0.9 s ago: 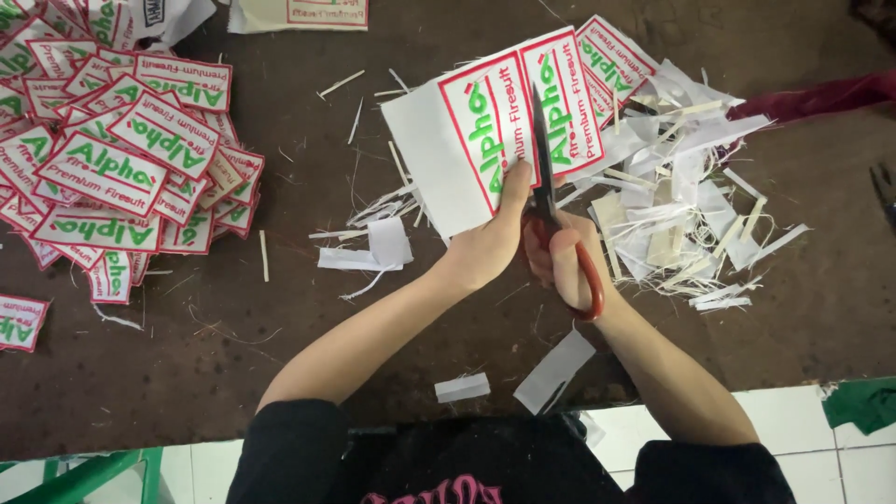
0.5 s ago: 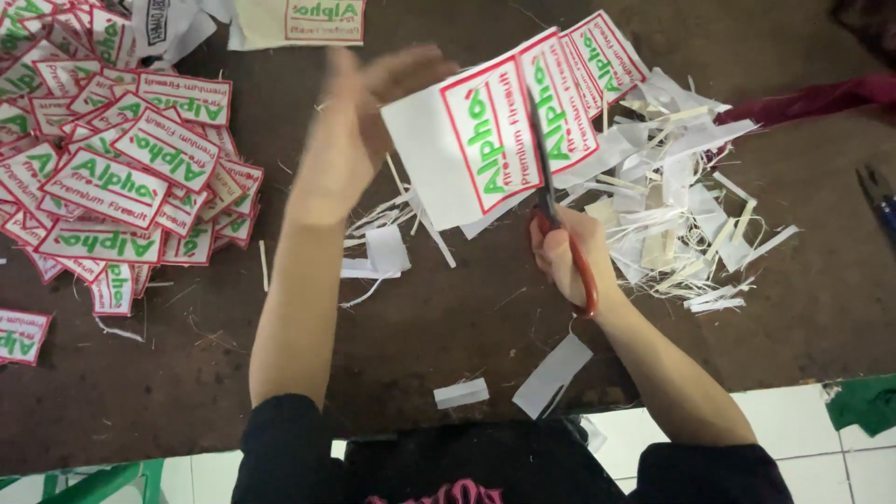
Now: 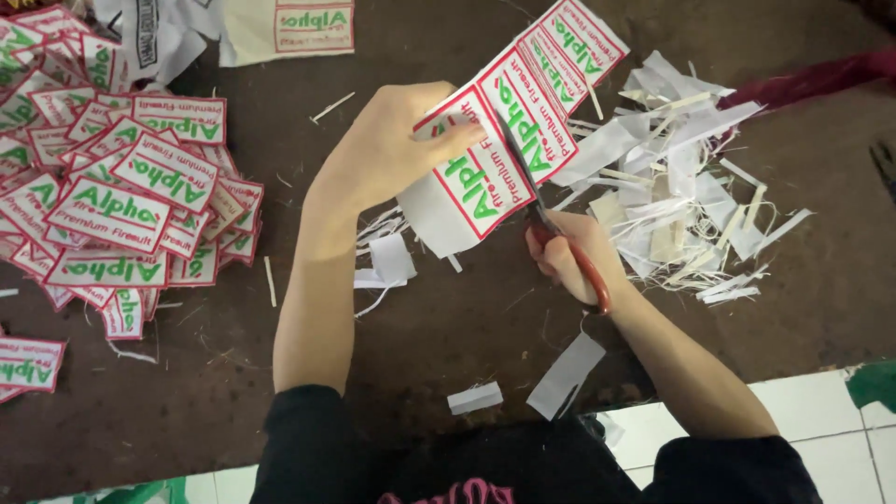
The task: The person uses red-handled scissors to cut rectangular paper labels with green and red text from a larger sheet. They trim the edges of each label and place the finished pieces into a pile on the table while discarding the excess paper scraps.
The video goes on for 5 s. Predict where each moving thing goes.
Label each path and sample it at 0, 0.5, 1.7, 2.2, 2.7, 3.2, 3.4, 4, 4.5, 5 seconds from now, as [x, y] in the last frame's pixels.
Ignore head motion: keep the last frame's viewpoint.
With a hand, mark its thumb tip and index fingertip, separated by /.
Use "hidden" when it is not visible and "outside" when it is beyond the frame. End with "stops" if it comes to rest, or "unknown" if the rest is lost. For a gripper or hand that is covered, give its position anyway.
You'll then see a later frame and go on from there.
Alpha label with wide white margin: [459, 182] [465, 188] [486, 209] [486, 207] [492, 205] [487, 207] [487, 207] [491, 204] [487, 206] [480, 212]
trimmed red-bordered Alpha label: [529, 119] [535, 135] [543, 147] [544, 151] [542, 152] [538, 153] [542, 156] [539, 156] [535, 156] hidden
left hand: [480, 127]/[465, 146] [488, 144]/[470, 165] [499, 153]/[539, 83] [506, 156]/[540, 88] [512, 159]/[541, 86] [510, 160]/[537, 89] [510, 164]/[539, 91] [510, 166]/[538, 92] [510, 169]/[537, 90] [508, 176]/[521, 97]
right hand: [557, 241]/[545, 263] [559, 246]/[542, 269] [561, 245]/[547, 261] [565, 243]/[546, 253] [575, 240]/[547, 260] [577, 226]/[547, 251] [577, 223]/[541, 245] [563, 207]/[544, 253] [566, 223]/[545, 258] [558, 210]/[534, 251]

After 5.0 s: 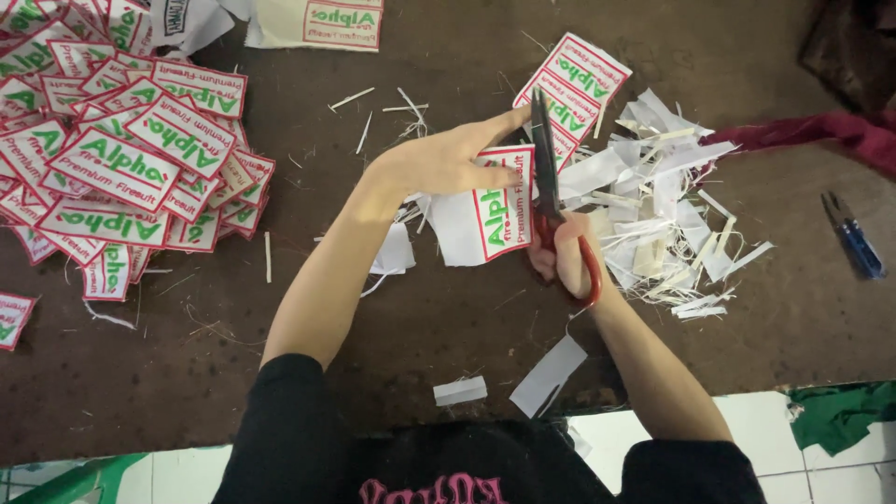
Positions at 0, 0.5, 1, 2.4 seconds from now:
red-handled scissors: [552, 213] [560, 235] [554, 242] [549, 202]
Alpha label with wide white margin: [487, 207] [529, 187] [578, 223] [500, 36]
left hand: [518, 175]/[536, 106] [530, 151]/[502, 161] [557, 200]/[584, 221] [526, 74]/[535, 74]
right hand: [557, 216]/[529, 254] [555, 197]/[526, 249] [532, 210]/[525, 263] [547, 225]/[527, 219]

